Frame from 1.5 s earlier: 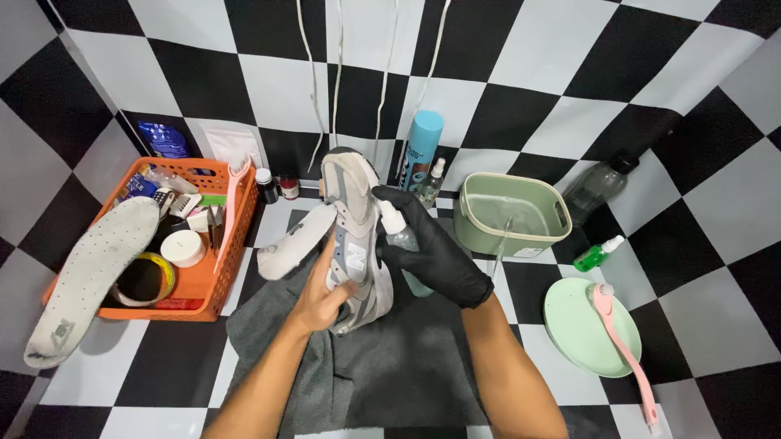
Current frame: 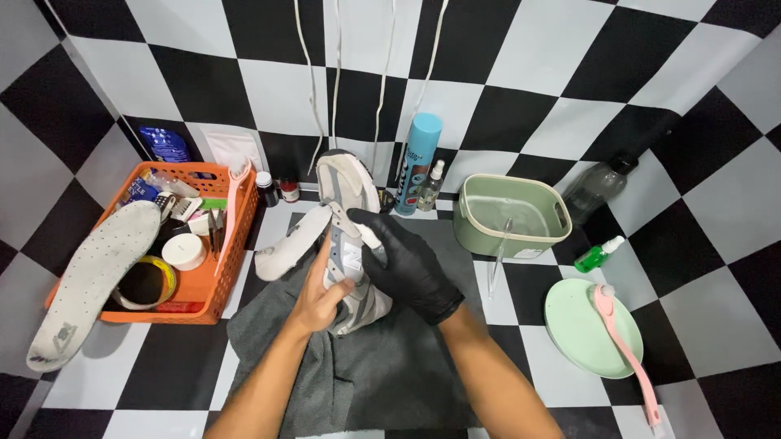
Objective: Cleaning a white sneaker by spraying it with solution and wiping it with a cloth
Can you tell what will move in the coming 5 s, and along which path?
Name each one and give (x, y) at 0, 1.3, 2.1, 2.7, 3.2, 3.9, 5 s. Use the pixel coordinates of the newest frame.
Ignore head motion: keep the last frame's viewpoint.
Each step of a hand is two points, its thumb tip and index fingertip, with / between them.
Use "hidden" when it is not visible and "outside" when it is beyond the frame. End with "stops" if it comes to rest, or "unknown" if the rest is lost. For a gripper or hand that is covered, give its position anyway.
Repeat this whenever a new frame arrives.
white and grey sneaker: (350, 244) (351, 245) (348, 243) (345, 244) (345, 245) (346, 244) (362, 267)
small pale blue spray bottle: (375, 246) (397, 222) (446, 216) stops
clear-handled toothbrush: (499, 256) (499, 256) (499, 256) (541, 222) hidden hidden (407, 232)
right hand: (365, 248)/(349, 213) (382, 220)/(375, 185) (467, 225)/(474, 212) (513, 260)/(513, 252) (516, 212)/(524, 203) (533, 217)/(530, 217) (407, 236)/(409, 229)

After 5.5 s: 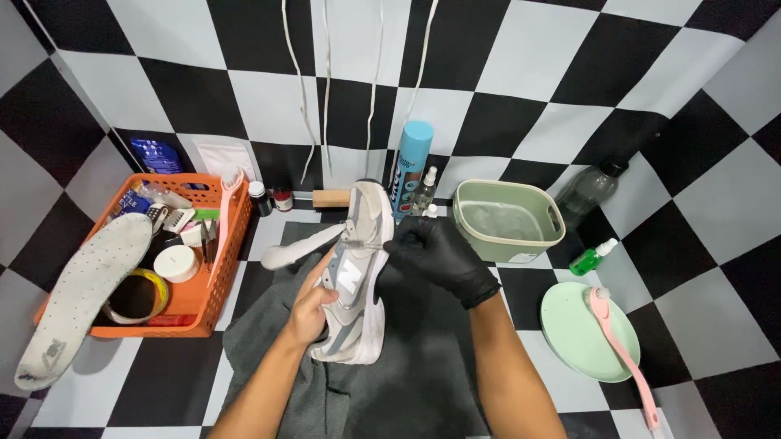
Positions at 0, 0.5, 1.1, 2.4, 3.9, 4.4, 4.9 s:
white and grey sneaker: (356, 276) (357, 277) (356, 277) (345, 273) (418, 267) (383, 268) (370, 278)
clear-handled toothbrush: (381, 246) (385, 237) (379, 247) (386, 218) (540, 234) (498, 260) (478, 274)
crumpled dark grey cloth: (286, 362) (286, 362) (286, 362) (286, 362) (286, 362) (285, 376) (113, 351)
left hand: (333, 296)/(337, 245) (334, 298)/(338, 247) (331, 298)/(333, 250) (329, 279)/(327, 231) (347, 263)/(345, 230) (254, 358)/(273, 349) (25, 418)/(47, 377)
right hand: (387, 248)/(394, 246) (391, 242)/(395, 240) (393, 246)/(398, 247) (403, 229)/(403, 227) (491, 232)/(500, 221) (457, 258)/(459, 252) (444, 274)/(443, 263)

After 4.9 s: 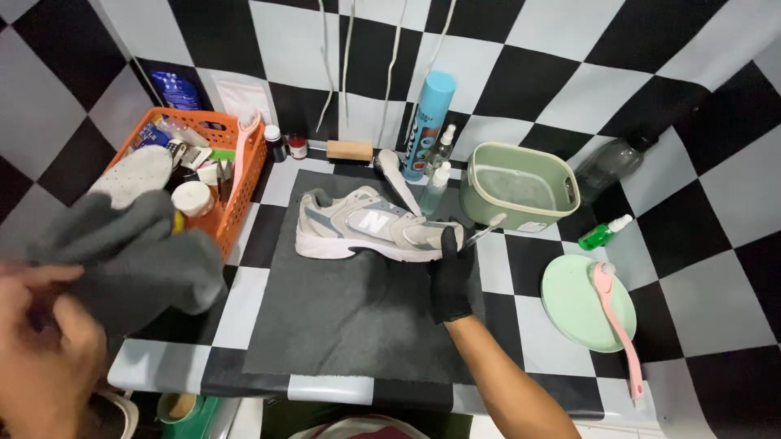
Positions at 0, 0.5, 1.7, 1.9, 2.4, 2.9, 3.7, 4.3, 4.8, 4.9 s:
white and grey sneaker: (376, 228) (363, 231) (358, 224) (344, 213) stops
clear-handled toothbrush: (482, 233) (466, 239) (392, 202) (391, 197) (385, 207) (393, 209) (395, 205) (386, 210) (368, 238) (357, 303)
crumpled dark grey cloth: (132, 262) (137, 317) stops
left hand: (57, 310)/(74, 277) (183, 318)/(190, 314) (335, 206)/(327, 198) (315, 197)/(308, 190) stops
right hand: (449, 231)/(449, 221) (443, 235)/(429, 229) (401, 212)/(401, 200) (403, 199)/(397, 192) (393, 211)/(397, 208) (403, 215)/(402, 211) (406, 210)/(417, 207) (394, 218)/(395, 215) (404, 253)/(390, 231) (402, 254)/(390, 232)

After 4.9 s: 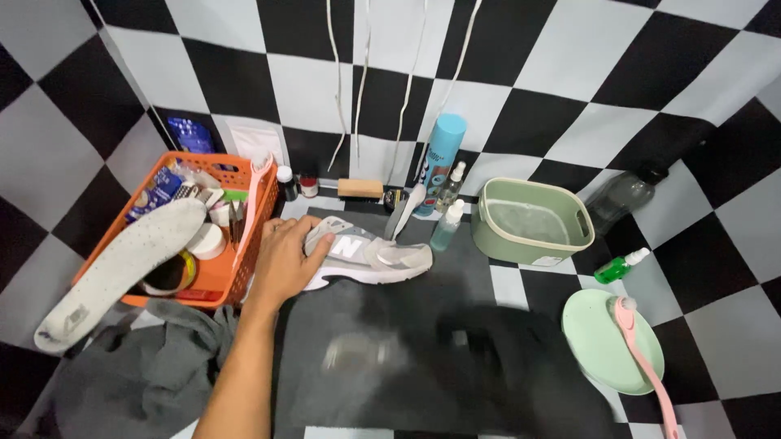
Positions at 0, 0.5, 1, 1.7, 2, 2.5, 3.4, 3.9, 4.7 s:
clear-handled toothbrush: (378, 354) (387, 291) (393, 243) (391, 266) (392, 264) (400, 267) (409, 251) (395, 266) (398, 265)
left hand: (330, 236)/(320, 233) (333, 236)/(322, 232) (331, 240)/(321, 236) (344, 251)/(321, 237) stops
right hand: (424, 300)/(410, 277) (403, 254)/(405, 242) (411, 253)/(407, 245) (404, 275)/(408, 268) (407, 266)/(411, 265) (417, 266)/(420, 262) (423, 262)/(428, 261) (409, 265)/(413, 266) (413, 265)/(414, 263)

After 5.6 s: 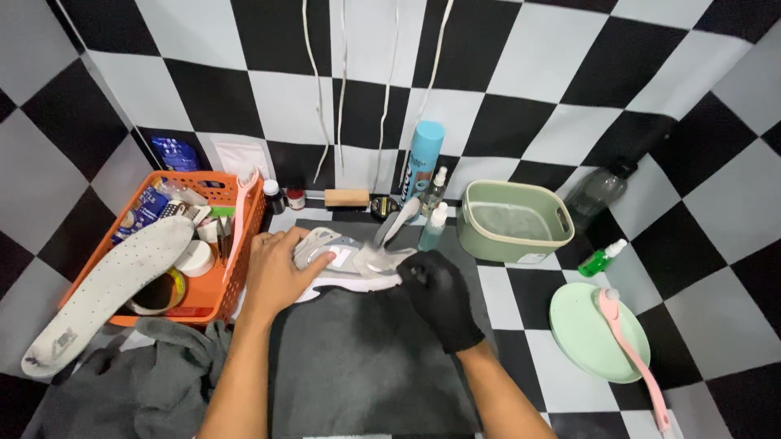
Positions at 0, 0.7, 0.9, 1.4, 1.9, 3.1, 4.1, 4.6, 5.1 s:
right hand: (404, 265)/(403, 263) (399, 271)/(400, 267) (392, 275)/(392, 274) (404, 266)/(405, 262) (413, 260)/(414, 259) (395, 272)/(398, 268) (405, 266)/(408, 262) (398, 271)/(399, 265) (394, 274)/(396, 271)

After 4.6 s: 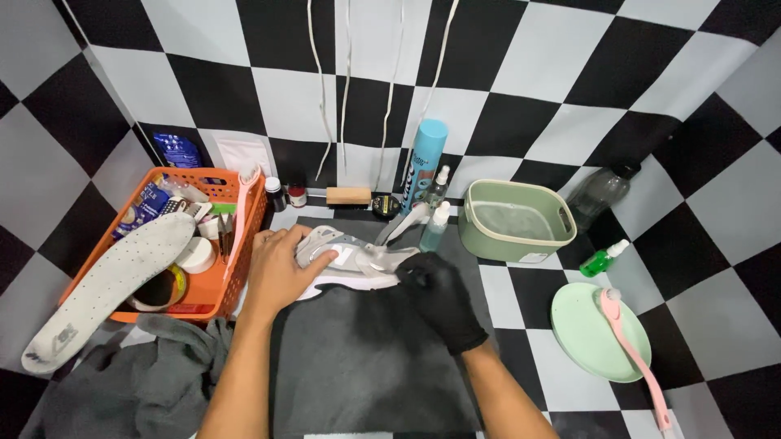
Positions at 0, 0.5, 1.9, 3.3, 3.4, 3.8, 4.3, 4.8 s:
clear-handled toothbrush: (384, 270) (381, 267) (379, 271) (380, 268) (396, 253) (386, 272) (390, 261) (394, 258)

